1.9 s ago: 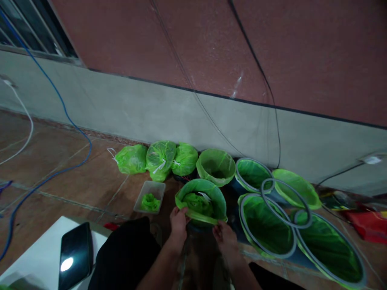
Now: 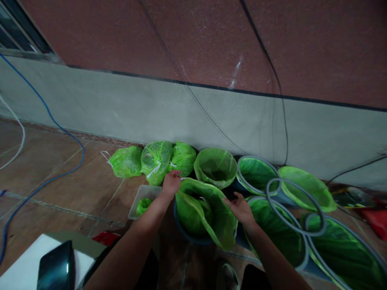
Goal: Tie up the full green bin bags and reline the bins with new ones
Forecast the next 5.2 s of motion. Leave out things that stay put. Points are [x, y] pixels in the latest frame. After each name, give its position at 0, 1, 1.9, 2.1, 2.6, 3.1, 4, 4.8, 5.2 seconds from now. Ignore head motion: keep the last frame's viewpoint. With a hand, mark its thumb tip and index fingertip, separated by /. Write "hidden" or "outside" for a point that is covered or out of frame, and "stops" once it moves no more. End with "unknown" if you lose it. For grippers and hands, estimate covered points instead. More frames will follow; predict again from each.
full green drawstring bin bag: [203, 211] [203, 212] [210, 212] [214, 215] [212, 214] [202, 218] [205, 221] stops
left hand: [179, 179]/[182, 174] [180, 179]/[181, 186] [202, 178]/[202, 179] [203, 179]/[204, 179] [210, 182]/[211, 177] [213, 188]/[218, 187] [217, 208]/[220, 209] [222, 214]/[222, 224] [226, 214]/[225, 224]
right hand: [226, 199]/[233, 194] [232, 223]/[232, 227] [246, 186]/[242, 188] [245, 184]/[241, 187] [238, 184]/[234, 186] unknown

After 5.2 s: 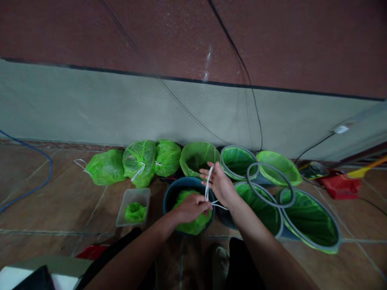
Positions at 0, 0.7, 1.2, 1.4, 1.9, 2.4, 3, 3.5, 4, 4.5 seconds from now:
full green drawstring bin bag: [193, 216] [186, 211] [188, 216] [188, 216] [188, 212] [190, 209] [190, 210] [196, 211] stops
left hand: [210, 204]/[211, 214] [195, 191]/[195, 192] [193, 190]/[200, 190] [196, 188]/[202, 190] [196, 187]/[196, 191] [184, 188]/[186, 193] [194, 182]/[191, 188] [204, 190]/[200, 193] [197, 190]/[194, 190] [194, 190]/[197, 187]
right hand: [213, 164]/[206, 167] [199, 193]/[203, 201] [194, 192]/[192, 193] [195, 195]/[192, 194] [208, 185]/[204, 188] [213, 190]/[211, 193] [205, 190]/[203, 194] [207, 174]/[197, 178] [199, 192]/[198, 195] [200, 193]/[198, 197]

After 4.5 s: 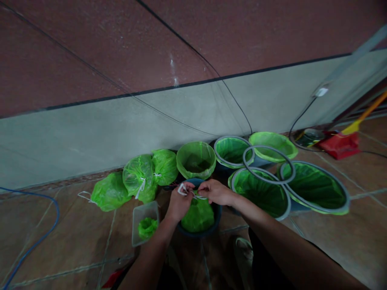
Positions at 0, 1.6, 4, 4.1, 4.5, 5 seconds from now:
full green drawstring bin bag: [198, 214] [192, 214] [189, 195] [169, 196] [101, 169] [115, 180]
left hand: [193, 193]/[195, 189] [192, 191]/[190, 195] [166, 178]/[181, 180] [153, 176]/[164, 176] [92, 158]/[87, 158] [132, 187]/[129, 182]
right hand: [199, 194]/[199, 197] [206, 208]/[196, 194] [206, 167]/[191, 179] [178, 168]/[167, 177] unknown

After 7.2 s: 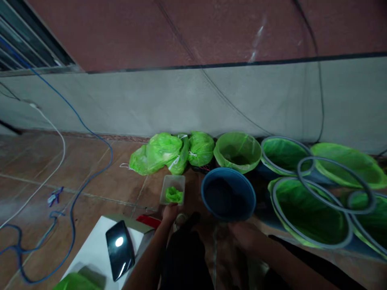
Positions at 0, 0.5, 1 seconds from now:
empty green bin bag: [174, 195] [178, 188] [184, 179]
right hand: [233, 237]/[227, 235] [230, 244]/[220, 239] [222, 213]/[218, 199]

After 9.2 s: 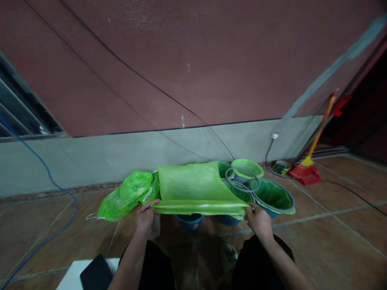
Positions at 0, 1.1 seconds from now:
empty green bin bag: [197, 192] [195, 214]
right hand: [246, 207]/[245, 205] [223, 210]/[220, 208]

